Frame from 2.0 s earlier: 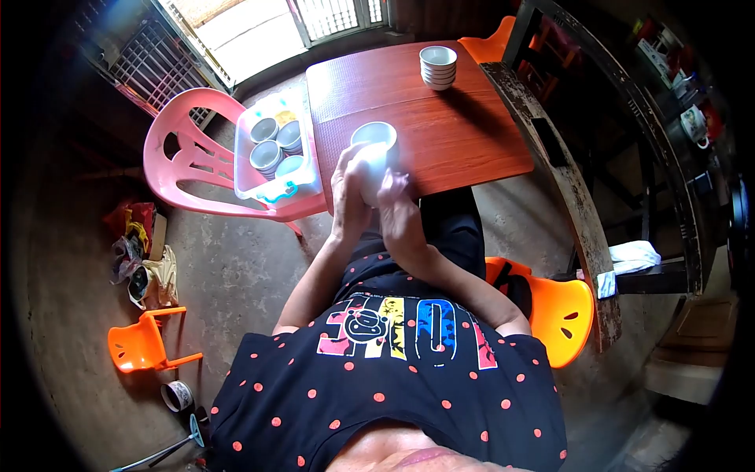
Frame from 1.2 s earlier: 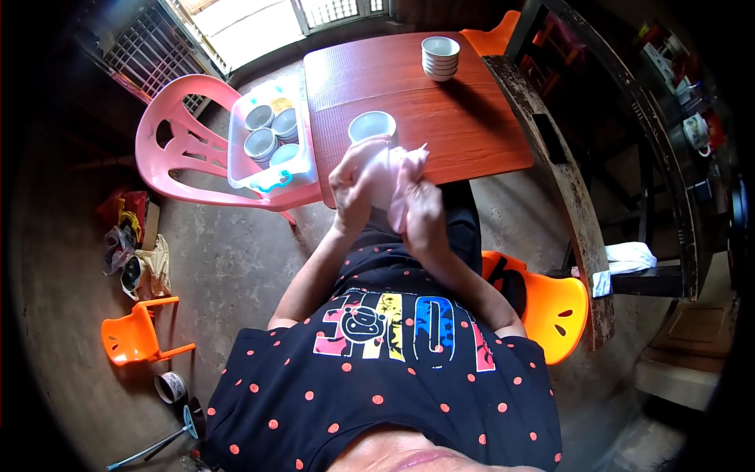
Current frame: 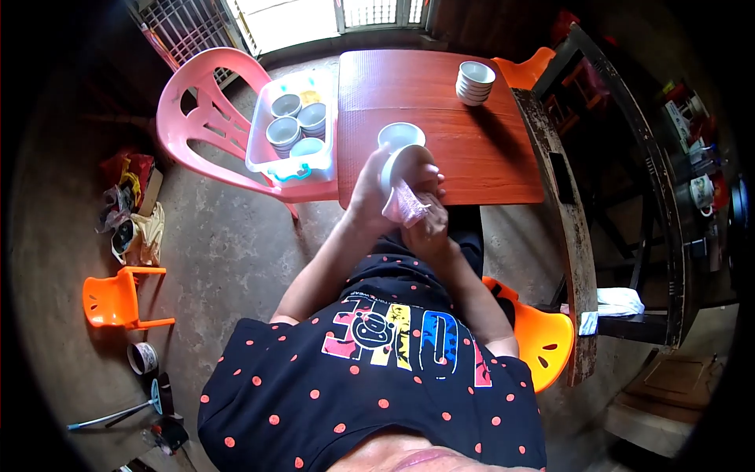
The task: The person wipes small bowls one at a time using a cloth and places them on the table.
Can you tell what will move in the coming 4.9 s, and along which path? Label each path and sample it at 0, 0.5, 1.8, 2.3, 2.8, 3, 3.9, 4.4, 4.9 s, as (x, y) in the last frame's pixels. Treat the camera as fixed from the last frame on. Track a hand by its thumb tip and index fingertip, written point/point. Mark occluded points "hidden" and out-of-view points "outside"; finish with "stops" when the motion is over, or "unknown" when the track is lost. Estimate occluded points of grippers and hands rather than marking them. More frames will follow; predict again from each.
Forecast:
small white bowl: (405, 172) (401, 185) (406, 184) (411, 177) (407, 178) (404, 170) (406, 185) (424, 191) (429, 195)
pink cloth: (405, 205) (408, 202) (408, 202) (419, 203) (428, 188) (432, 172) (434, 183) (439, 174) (469, 170)
left hand: (383, 146)/(423, 156) (388, 160)/(414, 161) (391, 160)/(409, 161) (390, 163)/(404, 155) (407, 179)/(402, 155) (380, 158)/(403, 146) (398, 177)/(402, 160) (431, 208)/(420, 163) (409, 187)/(429, 182)
right hand: (397, 212)/(397, 197) (396, 219)/(394, 207) (405, 212)/(396, 209) (404, 211)/(399, 198) (424, 182)/(412, 182) (415, 190)/(409, 181) (415, 189)/(406, 192) (445, 178)/(429, 176) (499, 166)/(488, 160)

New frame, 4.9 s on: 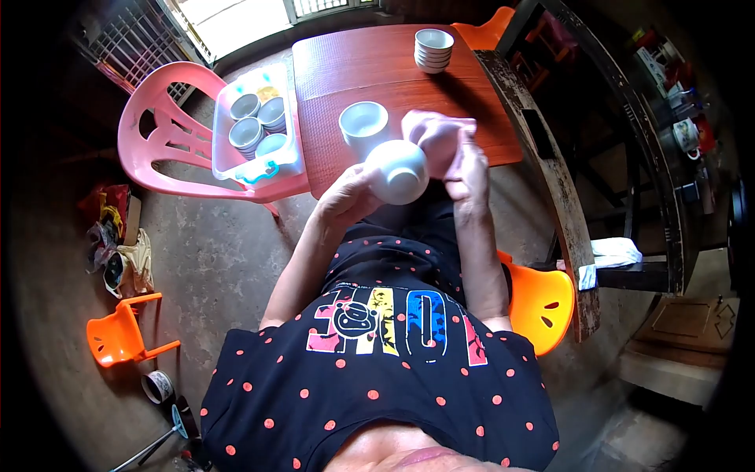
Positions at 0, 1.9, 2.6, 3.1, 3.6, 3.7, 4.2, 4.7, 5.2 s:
small white bowl: (396, 172) (431, 148) (407, 137) (412, 142) (424, 139) (420, 146) (419, 140) (419, 146) (434, 145)
pink cloth: (436, 139) (448, 130) (434, 131) (436, 143) (415, 144) (428, 138) (443, 137) (432, 131) (430, 133)
left hand: (373, 167)/(396, 158) (434, 167)/(442, 154) (406, 156)/(416, 149) (406, 173)/(413, 163) (414, 170)/(421, 160) (414, 171)/(419, 165) (418, 164)/(426, 159) (420, 163)/(429, 155) (426, 178)/(434, 166)
right hand: (468, 130)/(455, 126) (433, 130)/(439, 121) (425, 117)/(409, 118) (429, 127)/(410, 124) (405, 152)/(404, 147) (410, 148)/(407, 145) (415, 143)/(422, 126) (420, 127)/(426, 119) (434, 118)/(435, 137)

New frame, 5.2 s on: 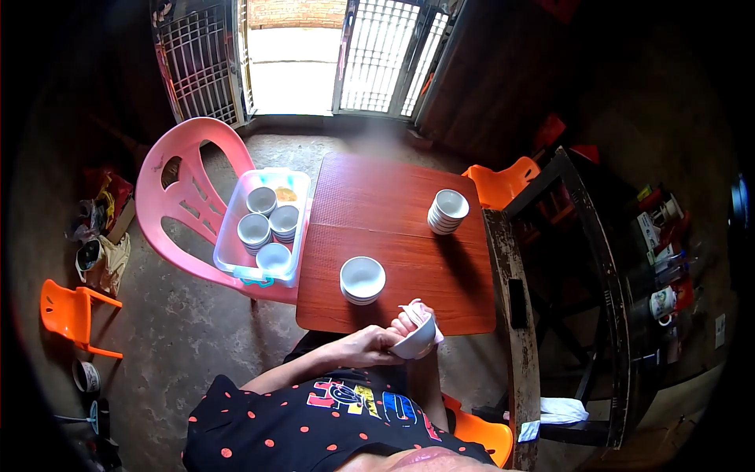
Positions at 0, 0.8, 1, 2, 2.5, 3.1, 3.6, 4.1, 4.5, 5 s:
small white bowl: (416, 339) (408, 328) (409, 319) (391, 312) (379, 306) (269, 231) (275, 253) stops
pink cloth: (418, 316) (429, 319) (428, 318) (404, 305) (407, 314) (420, 363) (433, 364) (433, 362) (435, 338) (420, 322)
left hand: (401, 366)/(411, 355) (402, 348)/(414, 338) (407, 338)/(416, 325) (393, 333)/(403, 324) (370, 311)/(380, 295) (261, 251)/(268, 245) (259, 268)/(272, 267) (257, 268)/(274, 265) (318, 261)/(328, 242) (368, 301)/(373, 293)
right hand: (426, 304)/(420, 322) (420, 317)/(418, 305) (427, 317)/(419, 299) (404, 311)/(406, 294) (413, 318)/(413, 296) (440, 355)/(434, 346) (454, 357)/(446, 348) (455, 355)/(446, 346) (451, 343)/(444, 334) (433, 332)/(439, 321)

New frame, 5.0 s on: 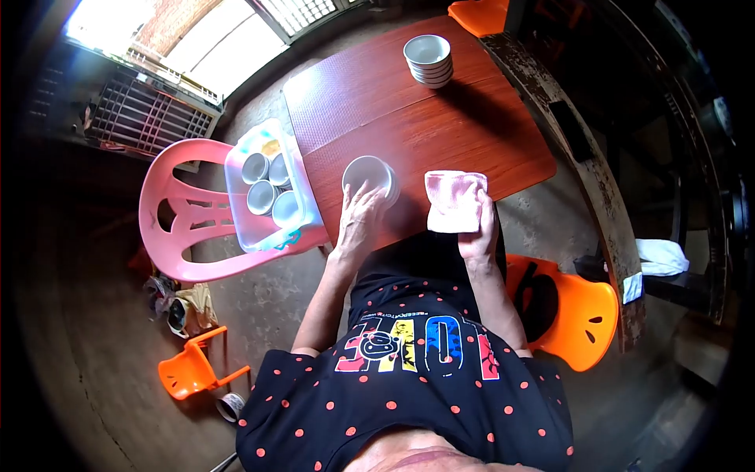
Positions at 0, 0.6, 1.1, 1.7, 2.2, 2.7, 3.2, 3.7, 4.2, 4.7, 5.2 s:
small white bowl: (367, 178) (388, 178) (423, 223) (433, 221) (413, 221) (418, 236) (424, 225) (396, 235) (401, 221) (416, 246) (420, 239)
pink cloth: (454, 201) (442, 184) (428, 212) (451, 177) (410, 187) (403, 208) (428, 193) (419, 221) (411, 189) (417, 219) (438, 209)
left hand: (383, 205)/(384, 194) (393, 206)/(390, 204) (423, 235)/(427, 238) (420, 235)/(432, 222) (412, 237)/(419, 221) (415, 253)/(421, 237) (423, 257)/(430, 234) (371, 255)/(394, 220) (399, 250)/(406, 219) (416, 277)/(423, 254) (416, 270)/(426, 249)
right hand: (474, 207)/(477, 190) (449, 210)/(448, 187) (426, 209)/(429, 204) (469, 174)/(461, 159) (409, 202)/(399, 189) (402, 208)/(401, 205) (420, 196)/(411, 191) (410, 234)/(399, 214) (436, 190)/(411, 176) (407, 212)/(409, 223) (425, 189)/(417, 205)

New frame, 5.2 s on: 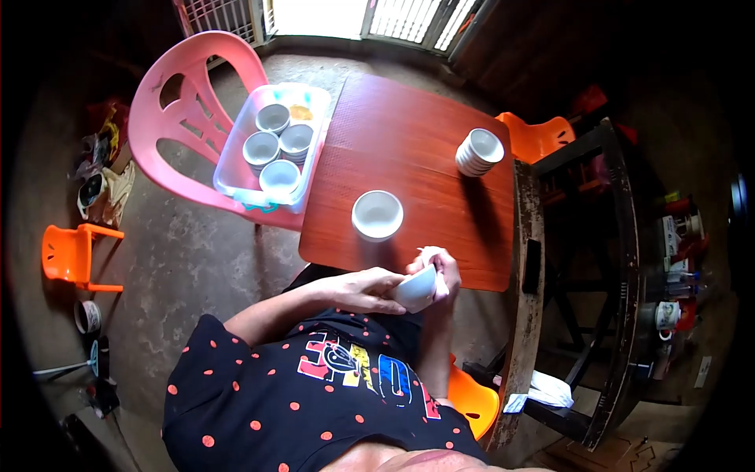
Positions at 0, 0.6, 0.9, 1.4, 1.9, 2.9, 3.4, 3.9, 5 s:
small white bowl: (416, 289) (410, 283) (415, 289) (413, 287) (405, 263) (404, 277) (414, 278) (409, 281) (387, 320)
pink cloth: (434, 273) (430, 268) (432, 276) (436, 268) (431, 279) (421, 252) (434, 268) (431, 263) (380, 294)
left hand: (406, 312)/(416, 299) (403, 311)/(410, 297) (405, 317)/(411, 305) (406, 307)/(420, 289) (380, 261)/(408, 243) (399, 306)/(410, 284) (404, 310)/(418, 289) (404, 310)/(414, 291) (377, 309)/(400, 290)
right hand: (435, 252)/(419, 259) (418, 262)/(419, 257) (430, 268)/(418, 265) (441, 266)/(433, 254) (416, 299)/(434, 267) (423, 254)/(405, 245) (429, 256)/(416, 254) (437, 251)/(422, 248) (396, 294)/(387, 279)

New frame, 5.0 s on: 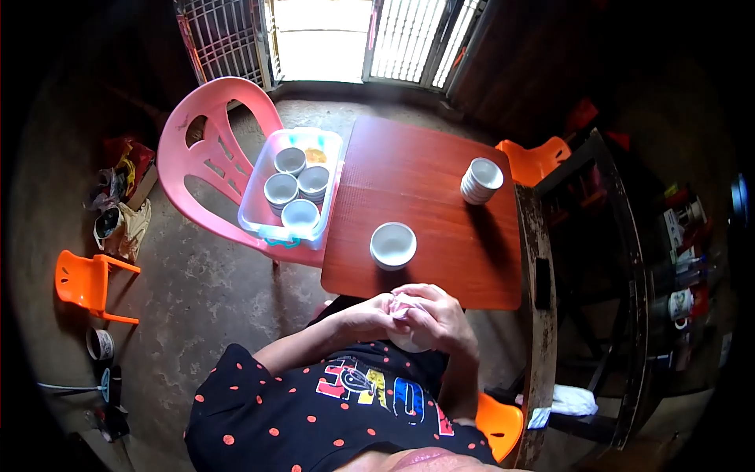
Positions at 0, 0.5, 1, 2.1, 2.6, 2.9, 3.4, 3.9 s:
small white bowl: (409, 333) (392, 315) (410, 303) (406, 327) (431, 339) (423, 336) (408, 343) (404, 334)
pink cloth: (402, 308) (400, 298) (423, 276) (434, 306) (457, 311) (453, 311) (436, 329) (430, 323)
left hand: (400, 322)/(419, 305) (396, 333)/(406, 307) (406, 332)/(410, 318) (407, 346)/(419, 327) (422, 356)/(429, 348) (414, 351)/(422, 344) (394, 358)/(402, 353) (387, 347)/(395, 343)
right hand: (417, 306)/(408, 295) (402, 306)/(396, 291) (433, 281)/(411, 273) (427, 324)/(426, 310) (459, 319)/(451, 311) (457, 318)/(448, 313) (438, 327)/(434, 325) (431, 314)/(421, 315)

